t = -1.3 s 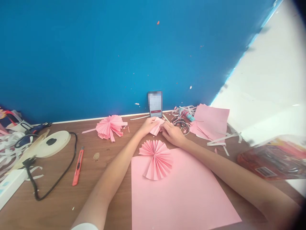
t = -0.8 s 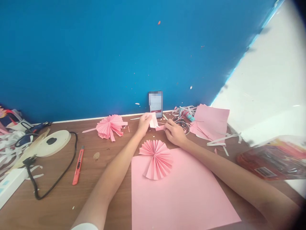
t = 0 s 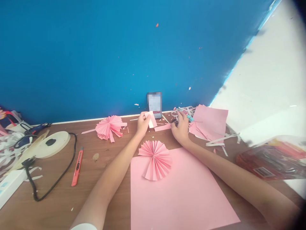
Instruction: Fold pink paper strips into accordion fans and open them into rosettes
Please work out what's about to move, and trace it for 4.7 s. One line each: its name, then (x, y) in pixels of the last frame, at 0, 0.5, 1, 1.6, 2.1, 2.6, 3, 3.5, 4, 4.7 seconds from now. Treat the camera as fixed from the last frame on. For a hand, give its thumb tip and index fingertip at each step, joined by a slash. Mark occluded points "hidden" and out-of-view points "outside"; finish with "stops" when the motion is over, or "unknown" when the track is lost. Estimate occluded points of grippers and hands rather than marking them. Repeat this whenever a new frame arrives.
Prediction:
folded pink paper piece: (151, 119) (156, 120) (158, 121) (160, 123) stops
left hand: (150, 115)/(149, 114) (155, 119)/(149, 113) (155, 121)/(155, 118) (158, 122)/(161, 119) (161, 123)/(161, 120) (163, 123)/(163, 121) (162, 123)/(162, 122) (163, 124)/(164, 124) (162, 124)/(164, 125) (160, 123)/(162, 124)
right hand: (175, 123)/(177, 111) (165, 130)/(159, 123) (166, 125)/(164, 125) (168, 123)/(166, 124) (169, 123)/(168, 121) (167, 123)/(164, 121) (168, 123)/(164, 122) (167, 125)/(166, 114) (167, 125)/(164, 119) (168, 125)/(165, 119)

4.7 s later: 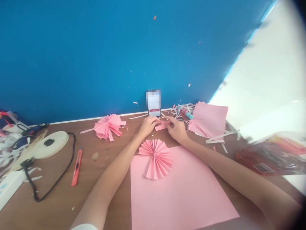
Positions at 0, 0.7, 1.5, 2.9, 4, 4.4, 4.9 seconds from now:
narrow pink paper strip: (161, 127) (161, 127) (161, 127) (162, 137) (163, 131) stops
left hand: (160, 121)/(161, 122) (161, 123)/(163, 124) (155, 116)/(157, 115) (155, 122)/(161, 120) (164, 126)/(163, 128) (159, 120)/(160, 123) (159, 120)/(160, 118)
right hand: (168, 123)/(164, 118) (167, 124)/(163, 119) (168, 121)/(168, 114) (163, 135)/(161, 138) (167, 126)/(162, 127) (170, 123)/(165, 122) (171, 124)/(167, 122)

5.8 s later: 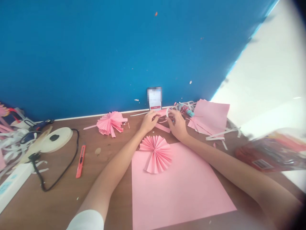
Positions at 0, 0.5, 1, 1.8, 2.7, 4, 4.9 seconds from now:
left hand: (158, 116)/(162, 116) (163, 119)/(163, 115) (161, 117)/(162, 116) (158, 117)/(158, 118) (154, 112)/(154, 116) (158, 116)/(159, 116) (156, 116)/(157, 113)
right hand: (169, 118)/(168, 111) (168, 120)/(162, 114) (167, 120)/(162, 113) (166, 119)/(167, 117) (166, 123)/(166, 125) (164, 126)/(160, 126) (163, 129)/(159, 130)

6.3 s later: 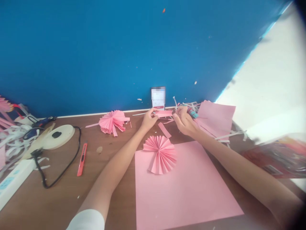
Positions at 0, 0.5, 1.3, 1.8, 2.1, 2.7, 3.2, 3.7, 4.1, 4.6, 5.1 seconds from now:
thin roll of white tape: (182, 115) (183, 119) (184, 125) (185, 127) (185, 127) (185, 127) (185, 128) (185, 128) (185, 127) (188, 125) (192, 126)
left hand: (158, 116)/(159, 112) (159, 117)/(161, 111) (161, 116)/(162, 111) (165, 120)/(166, 113) (166, 121)/(168, 116) (166, 122)/(167, 118) (167, 121)/(167, 118) (167, 121)/(167, 118) (166, 120)/(167, 117) stops

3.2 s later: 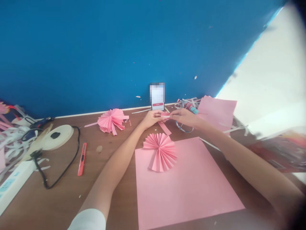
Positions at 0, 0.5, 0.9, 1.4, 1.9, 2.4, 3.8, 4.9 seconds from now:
thin roll of white tape: (185, 125) (185, 124) (185, 124) (188, 122) (192, 122) (197, 123) hidden hidden
right hand: (169, 117)/(169, 120) (170, 117)/(170, 120) (170, 117)/(170, 120) (173, 117)/(172, 118) (175, 117)/(179, 119) (176, 117)/(180, 121) (170, 116)/(172, 120) (168, 119)/(167, 115)

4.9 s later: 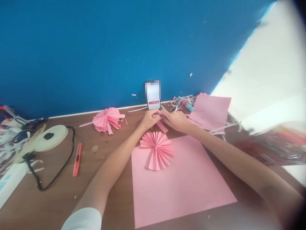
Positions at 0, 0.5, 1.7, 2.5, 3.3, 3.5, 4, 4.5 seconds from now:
folded pink paper piece: (157, 114) (151, 112) (154, 112) (158, 115) (154, 111) (157, 113) (155, 116) (157, 116)
thin roll of white tape: hidden (172, 123) (166, 113) (165, 121) (170, 114) (173, 113) hidden hidden
left hand: (161, 117)/(160, 118) (153, 105)/(154, 109) (163, 114)/(163, 109) (161, 116)/(163, 115) (162, 114)/(162, 110) (163, 114)/(163, 116) (158, 108)/(158, 109) (159, 111)/(157, 112)
right hand: (164, 117)/(163, 113) (167, 111)/(158, 109) (165, 108)/(162, 95) (164, 112)/(161, 105) (170, 105)/(170, 102) (172, 105)/(175, 104) (175, 108)/(172, 106) (172, 115)/(171, 114)

